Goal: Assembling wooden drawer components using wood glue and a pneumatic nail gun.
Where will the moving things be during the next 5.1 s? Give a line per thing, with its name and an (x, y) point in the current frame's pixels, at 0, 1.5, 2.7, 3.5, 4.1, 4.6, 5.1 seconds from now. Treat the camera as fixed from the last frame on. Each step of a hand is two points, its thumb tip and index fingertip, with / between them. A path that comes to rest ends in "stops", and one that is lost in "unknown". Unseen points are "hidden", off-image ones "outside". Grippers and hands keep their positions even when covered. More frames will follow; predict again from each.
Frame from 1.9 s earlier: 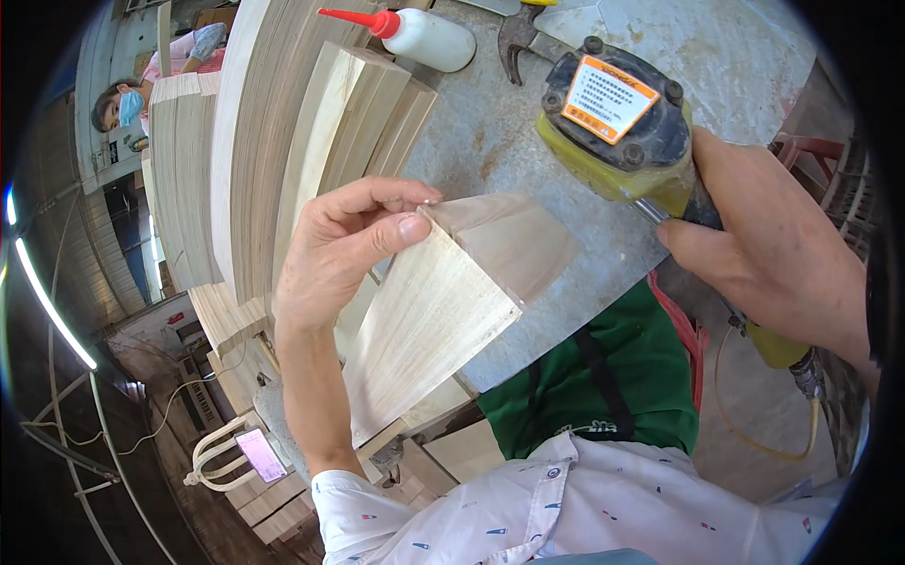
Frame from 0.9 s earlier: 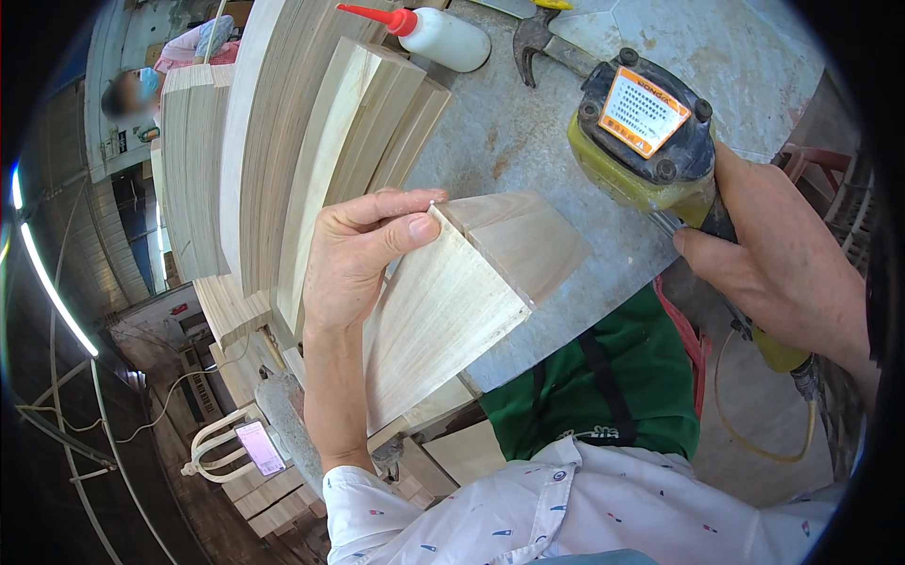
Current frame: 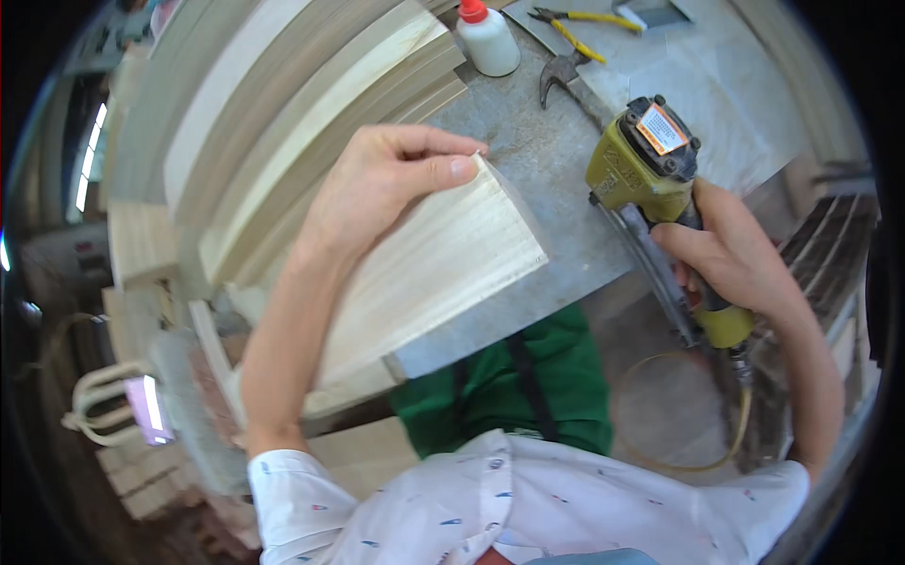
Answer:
U-shaped wooden drawer frame: (396, 290) (397, 290) (290, 358) (299, 361) (337, 396) (367, 355) (378, 319)
olive-green pneumatic nail gun: (667, 212) (444, 376) (653, 51) (621, 186) stops
left hand: (466, 166)/(469, 149) (491, 157)/(469, 159) (404, 412)/(391, 411) (297, 383)/(305, 356) (354, 407)/(346, 361) (377, 378)/(387, 364) (391, 382)/(388, 359)
right hand: (664, 234)/(665, 219) (628, 273)/(652, 154) (688, 78)/(686, 55) (613, 86)/(603, 100) (651, 160)/(644, 149) (607, 148)/(617, 162) (617, 185)/(610, 154)

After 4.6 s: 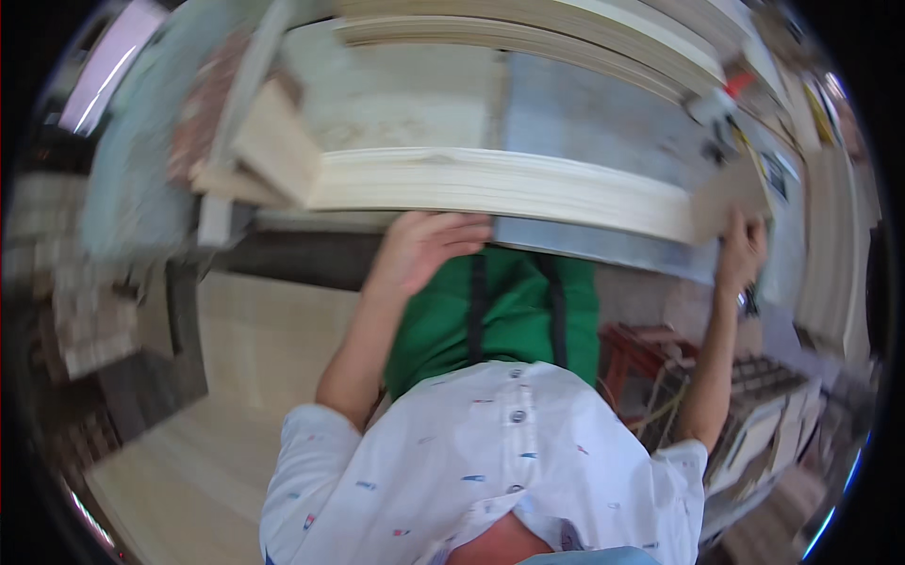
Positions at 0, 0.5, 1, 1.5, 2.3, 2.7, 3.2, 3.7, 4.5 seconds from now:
U-shaped wooden drawer frame: (495, 184) (565, 160) (539, 177) (535, 184) (582, 152) (555, 135) (544, 118) (549, 121) (552, 122)
olive-green pneumatic nail gun: (772, 224) (772, 224) (772, 224) (772, 224) (772, 224) (765, 226) (811, 242) (849, 267) (838, 253)
left hand: (452, 219)/(469, 213) (467, 232)/(471, 209) (470, 204)/(472, 127) (477, 205)/(474, 131) (457, 109)/(475, 96) (475, 19)/(439, 31) (487, 23)/(444, 35) stops
right hand: (738, 207)/(734, 217) (729, 227)/(733, 211) (732, 111)/(738, 106) (751, 133)/(738, 107) (742, 189)/(733, 172) (735, 218)/(757, 213) (795, 233)/(794, 237) (832, 263)/(833, 257) (819, 254)/(823, 246)

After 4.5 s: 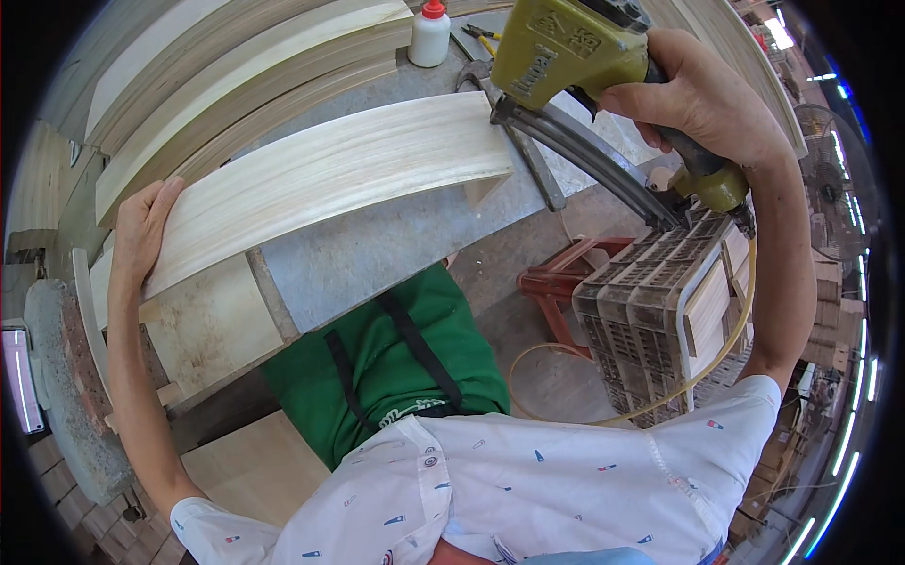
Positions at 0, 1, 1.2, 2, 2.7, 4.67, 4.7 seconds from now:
U-shaped wooden drawer frame: (311, 177) (309, 193) (311, 204) (322, 249) (303, 263) (232, 312) (233, 310)
olive-green pneumatic nail gun: (615, 85) (566, 51) (551, 74) (416, 253) stops
white glue bottle with red nozzle: (430, 37) (430, 37) (430, 37) (430, 37) (445, 22) (83, 325) (82, 326)
left hand: (175, 179)/(159, 213) (166, 228)/(156, 233) (184, 284)/(174, 271) (277, 320)/(252, 281) (290, 319)/(255, 271) (180, 357)/(159, 354) (180, 357)/(163, 352)
right hand: (606, 103)/(618, 85) (576, 80)/(582, 73) (560, 94)/(567, 87) (482, 192)/(476, 171) (432, 47)/(432, 39) (79, 347)/(72, 292) (78, 351)/(70, 297)

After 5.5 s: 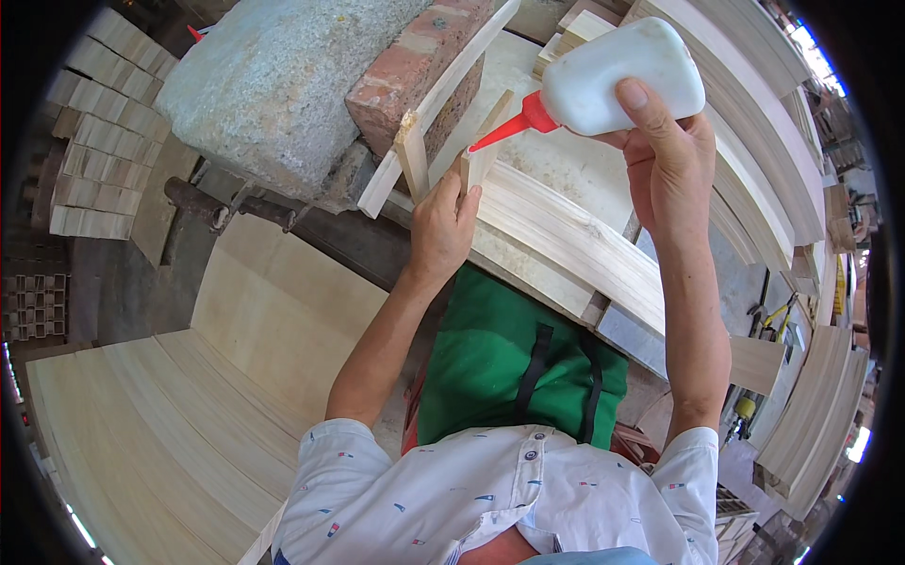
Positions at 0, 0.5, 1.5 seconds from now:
white glue bottle with red nozzle: (611, 82) (610, 78) (613, 60)
right hand: (634, 84)/(623, 54) (626, 79)/(621, 48) (617, 65)/(613, 40)

